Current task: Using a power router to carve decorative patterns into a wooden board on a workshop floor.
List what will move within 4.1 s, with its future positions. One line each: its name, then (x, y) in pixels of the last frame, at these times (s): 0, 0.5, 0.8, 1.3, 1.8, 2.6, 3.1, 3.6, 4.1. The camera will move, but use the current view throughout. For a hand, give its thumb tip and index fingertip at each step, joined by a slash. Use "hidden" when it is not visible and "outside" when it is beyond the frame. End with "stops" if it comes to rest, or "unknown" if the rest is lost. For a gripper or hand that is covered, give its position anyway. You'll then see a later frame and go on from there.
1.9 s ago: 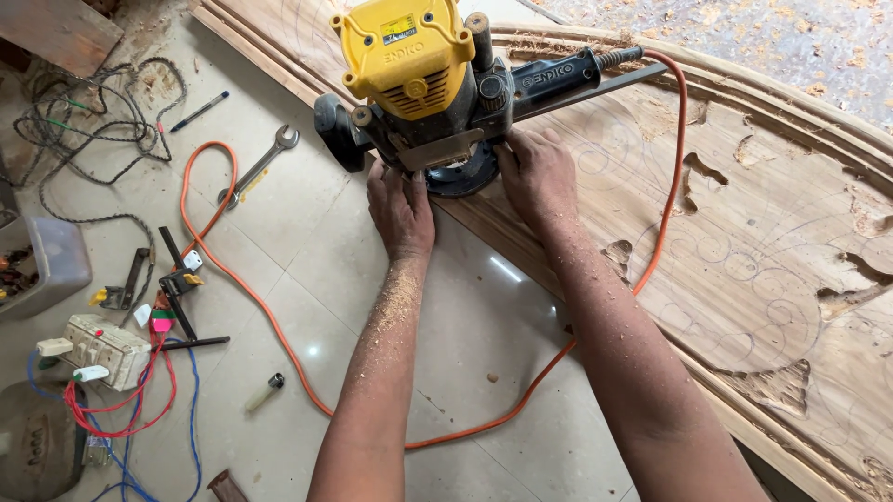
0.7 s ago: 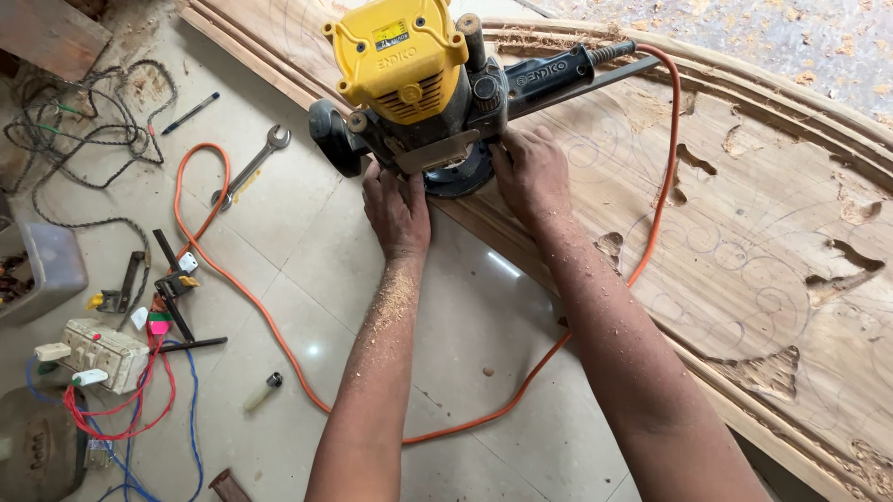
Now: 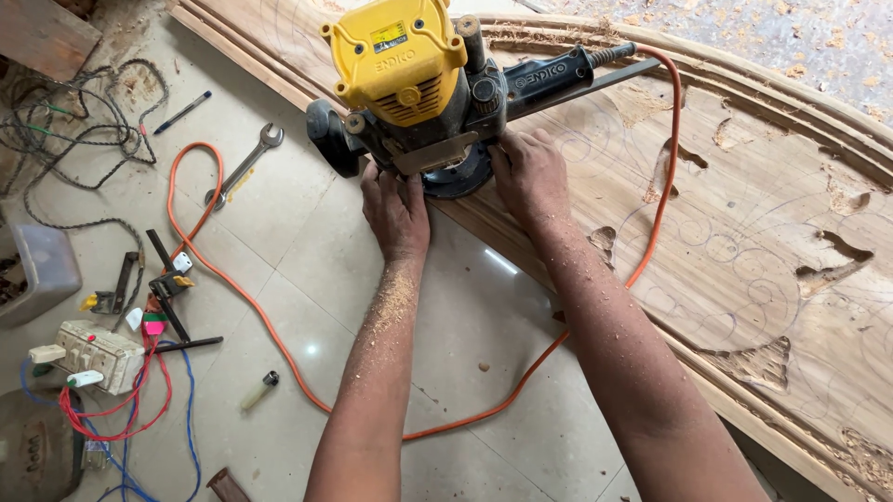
yellow and black power router: (419, 99) (423, 104) (426, 106) (429, 110) (431, 114) (431, 110) (404, 104) (408, 105) (414, 109)
left hand: (415, 172)/(399, 162) (421, 174)/(402, 165) (423, 176)/(402, 163) (425, 176)/(403, 160) (427, 178)/(407, 161) (428, 179)/(412, 166) (404, 179)/(388, 166) stops
right hand: (492, 148)/(494, 142) (497, 152)/(496, 142) (498, 153)/(499, 144) (500, 155)/(501, 148) (501, 156)/(503, 149) (501, 152)/(503, 150) (476, 153)/(480, 149) stops

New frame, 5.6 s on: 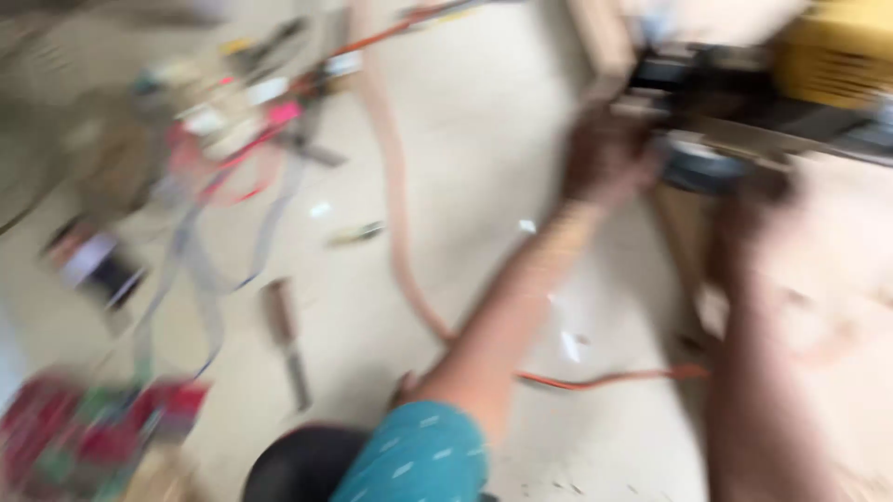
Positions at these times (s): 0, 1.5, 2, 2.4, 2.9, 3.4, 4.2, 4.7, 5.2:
yellow and black power router: (788, 91) (787, 80) (793, 71) (792, 61) (789, 62) (788, 65) (788, 75) (792, 78) (784, 67)
left hand: (665, 142)/(662, 117) (654, 144)/(645, 120) (656, 132)/(645, 112) (656, 130)/(642, 109) (656, 123)/(645, 103) (655, 127)/(646, 103) (654, 130)/(646, 111) (658, 132)/(647, 111) (655, 126)/(647, 104)
right hand: (610, 146)/(618, 140) (746, 173)/(757, 161) (749, 166)/(761, 156) (752, 160)/(763, 150) (750, 154)/(764, 147) (751, 158)/(763, 150) (754, 165)/(768, 150) (754, 166)/(767, 159) (752, 159)/(767, 149)

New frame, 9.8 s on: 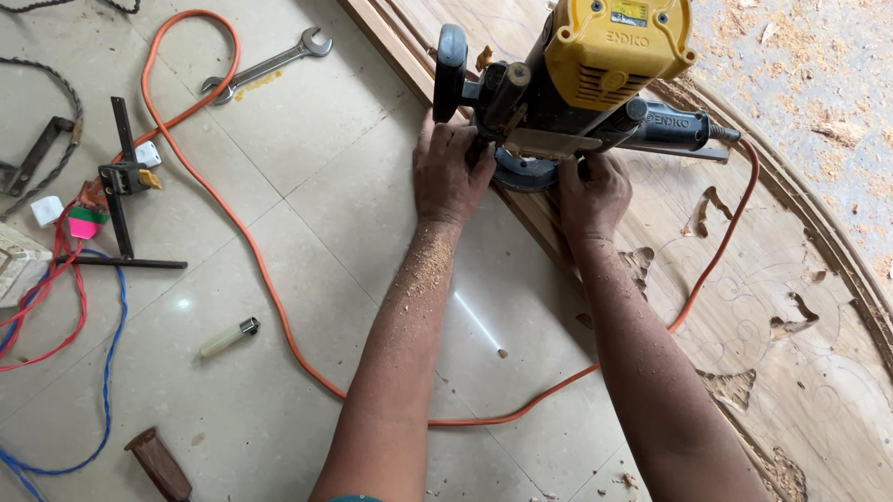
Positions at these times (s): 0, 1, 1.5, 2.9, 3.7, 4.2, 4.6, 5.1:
yellow and black power router: (571, 88) (585, 93) (579, 76) (554, 77) stops
right hand: (569, 156)/(576, 160) (571, 155)/(581, 157) (569, 160)/(575, 151) (556, 154)/(566, 146) stops

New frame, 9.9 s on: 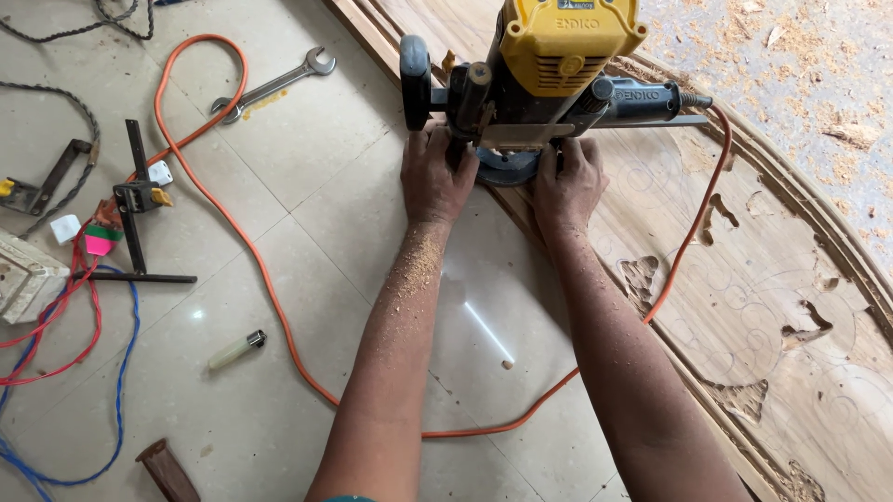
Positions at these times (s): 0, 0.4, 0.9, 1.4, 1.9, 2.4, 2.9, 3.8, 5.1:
yellow and black power router: (539, 78) (541, 81) (542, 84) (544, 83) (543, 76) (543, 70) (527, 54) (542, 67) (552, 71)
left hand: (468, 148)/(456, 134) (468, 152)/(458, 130) (471, 154)/(460, 134) (473, 155)/(459, 137) (470, 146)/(457, 139) (471, 145)/(454, 130) (457, 131)/(445, 118) (471, 141)/(453, 124) (476, 145)/(457, 129)
right hand: (549, 146)/(554, 139) (547, 147)/(554, 142) (546, 145)/(554, 145) (550, 147)/(555, 143) (549, 147)/(554, 141) (545, 143)/(550, 137) (534, 130)/(540, 121) (548, 140)/(552, 128) (557, 146)/(562, 136)

